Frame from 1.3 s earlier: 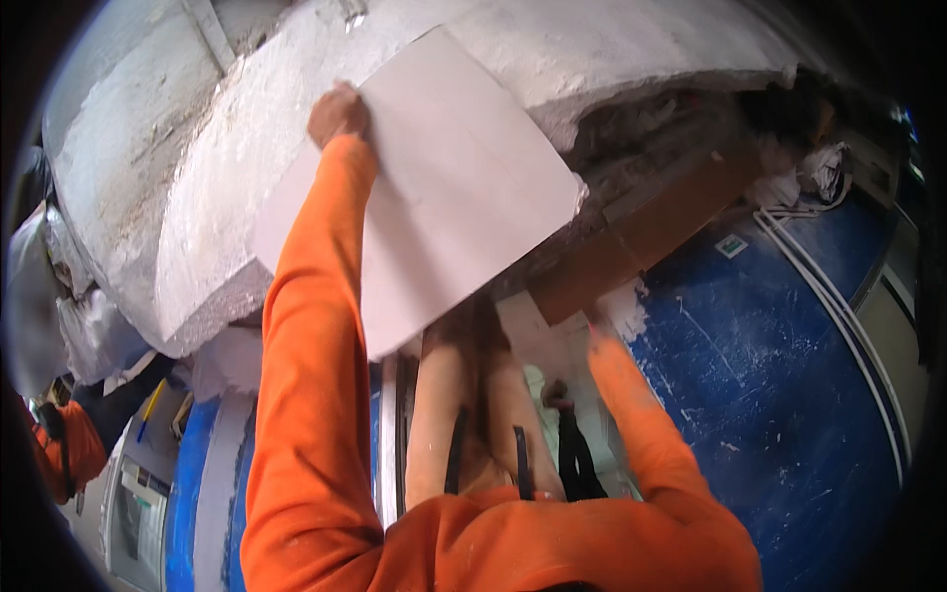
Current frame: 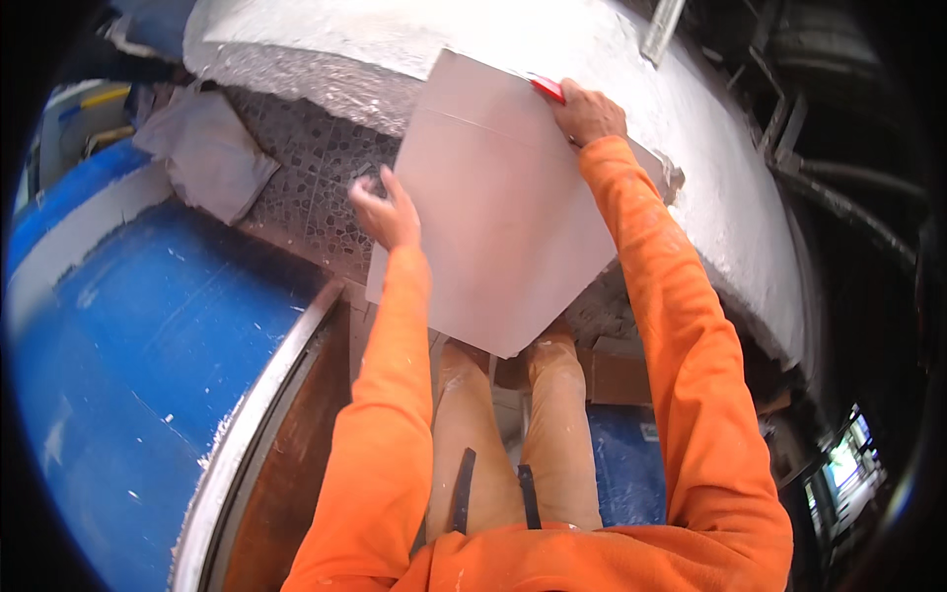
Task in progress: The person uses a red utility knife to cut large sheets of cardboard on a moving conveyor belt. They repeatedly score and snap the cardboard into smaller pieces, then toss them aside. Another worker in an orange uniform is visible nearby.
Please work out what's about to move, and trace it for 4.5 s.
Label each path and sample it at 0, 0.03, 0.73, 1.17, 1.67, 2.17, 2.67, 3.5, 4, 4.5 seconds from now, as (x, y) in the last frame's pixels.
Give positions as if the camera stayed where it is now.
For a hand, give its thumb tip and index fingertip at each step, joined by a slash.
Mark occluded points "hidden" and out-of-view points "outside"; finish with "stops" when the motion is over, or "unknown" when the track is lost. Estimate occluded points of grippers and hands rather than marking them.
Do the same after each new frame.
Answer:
pale pink-white board sheet: (500, 204) (498, 203) (529, 198) (681, 201) (579, 238) (473, 220) (459, 191) (513, 162) (507, 137) (522, 116)
red utility knife: (549, 89) (547, 89) (627, 75) (643, 116) (666, 206) (522, 187) (639, 164) (616, 272) (605, 233) (409, 118)
left hand: (387, 169)/(363, 177) (387, 190)/(361, 203) (423, 269)/(436, 271) (518, 222)/(496, 214) (604, 311)/(590, 239) (472, 234)/(464, 223) (498, 238)/(484, 230) (447, 249)/(417, 224) (421, 187)/(426, 185) (417, 169)/(426, 171)
right hand: (545, 95)/(558, 99) (550, 94)/(563, 98) (600, 83)/(624, 104) (758, 176)/(729, 217) (634, 206)/(621, 224) (517, 197)/(534, 198) (604, 173)/(592, 157) (583, 290)/(598, 271) (582, 247)/(599, 247) (415, 129)/(431, 127)

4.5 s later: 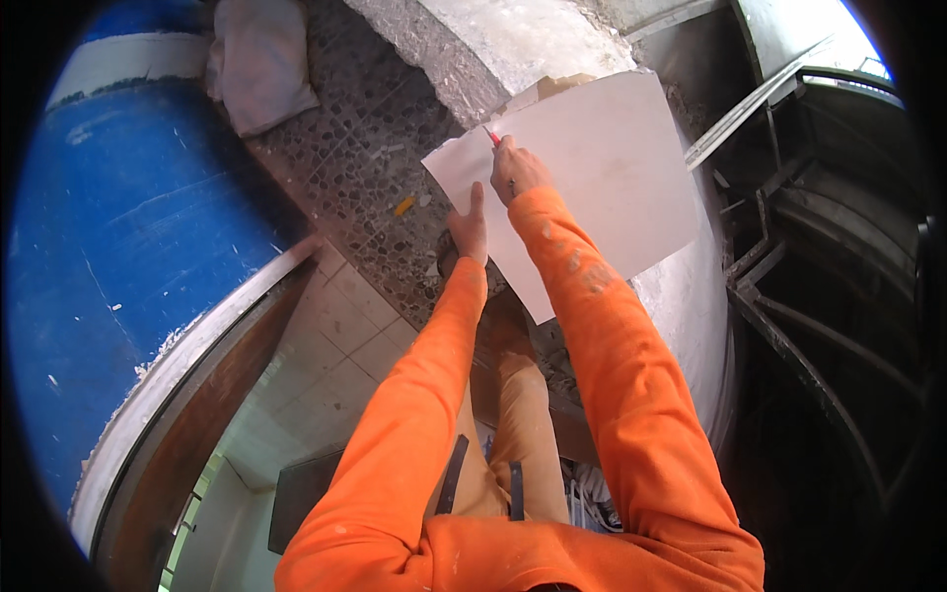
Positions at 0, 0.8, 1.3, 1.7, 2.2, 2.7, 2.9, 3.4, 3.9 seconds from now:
pale pink-white board sheet: (577, 185) (571, 186) (551, 195) (542, 236) (586, 230) (562, 203) (583, 196) (574, 197) (556, 204)
red utility knife: (496, 141) (679, 247) (668, 164) (647, 200) (670, 235) (621, 164) (534, 145) (559, 212) (680, 178)
left hand: (476, 184)/(474, 187) (458, 185)/(467, 207) (445, 177)/(450, 197) (476, 193)/(485, 174) (515, 196)/(542, 191) (528, 215)/(514, 212) (526, 212)/(512, 207) (510, 208)/(504, 213) (489, 228)/(488, 229)
right hand: (497, 153)/(507, 157) (674, 239)/(676, 245) (653, 152)/(659, 163) (636, 190)/(635, 203) (665, 222)/(656, 237) (604, 165)/(617, 167) (536, 157)/(545, 162) (565, 233)/(567, 227) (673, 178)/(673, 183)

